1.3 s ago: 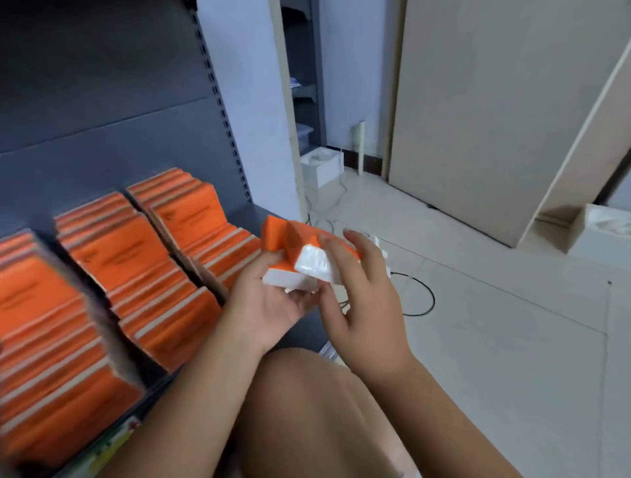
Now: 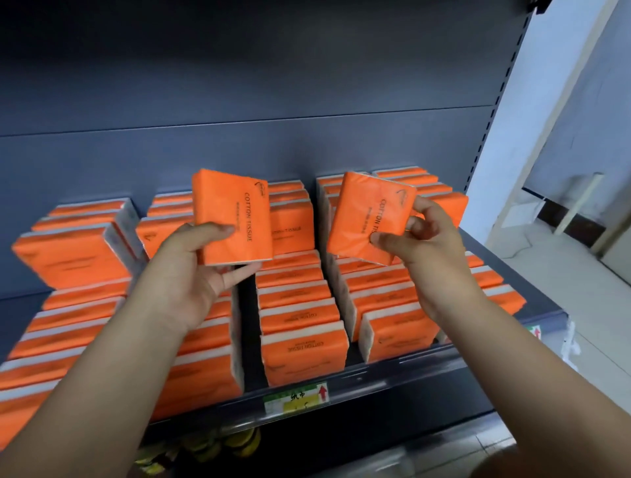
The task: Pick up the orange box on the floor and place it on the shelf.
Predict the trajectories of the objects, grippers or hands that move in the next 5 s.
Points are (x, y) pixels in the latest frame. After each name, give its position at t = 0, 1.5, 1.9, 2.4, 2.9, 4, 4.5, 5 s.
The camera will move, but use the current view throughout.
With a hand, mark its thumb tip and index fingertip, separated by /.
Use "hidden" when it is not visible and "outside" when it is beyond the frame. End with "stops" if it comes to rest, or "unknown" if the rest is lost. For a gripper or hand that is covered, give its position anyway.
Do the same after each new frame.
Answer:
orange cotton tissue pack: (372, 218) (280, 242) stops
orange cotton tissue pack: (233, 218) (139, 240) (161, 239) (162, 242) (168, 252) (175, 255) stops
left hand: (233, 232)/(235, 216) (136, 253)/(103, 232) (141, 252)/(121, 220) (150, 253)/(141, 239) (164, 278)/(149, 247) (151, 256)/(152, 240) (149, 256)/(152, 242) (148, 258)/(158, 245)
right hand: (374, 244)/(393, 205) (291, 250)/(275, 214) (278, 239)/(268, 210) (202, 260)/(179, 237) (190, 284)/(166, 248) (192, 285)/(180, 247) (173, 289)/(196, 234) (188, 283)/(185, 244)

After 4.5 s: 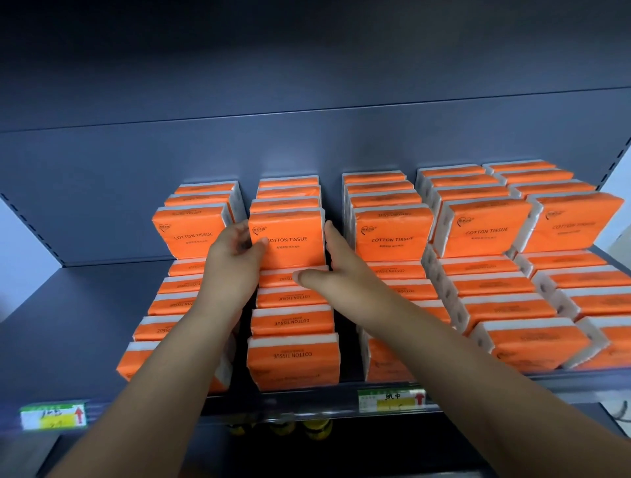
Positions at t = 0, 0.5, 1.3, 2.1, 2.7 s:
left hand: (260, 237)/(263, 224) (259, 239)/(268, 227) (257, 249)/(260, 227) (250, 247)/(260, 236) (241, 225)/(260, 234)
right hand: (289, 272)/(306, 220) (299, 267)/(297, 229) (297, 269)/(295, 228) (309, 254)/(315, 221) (310, 238)/(309, 223)

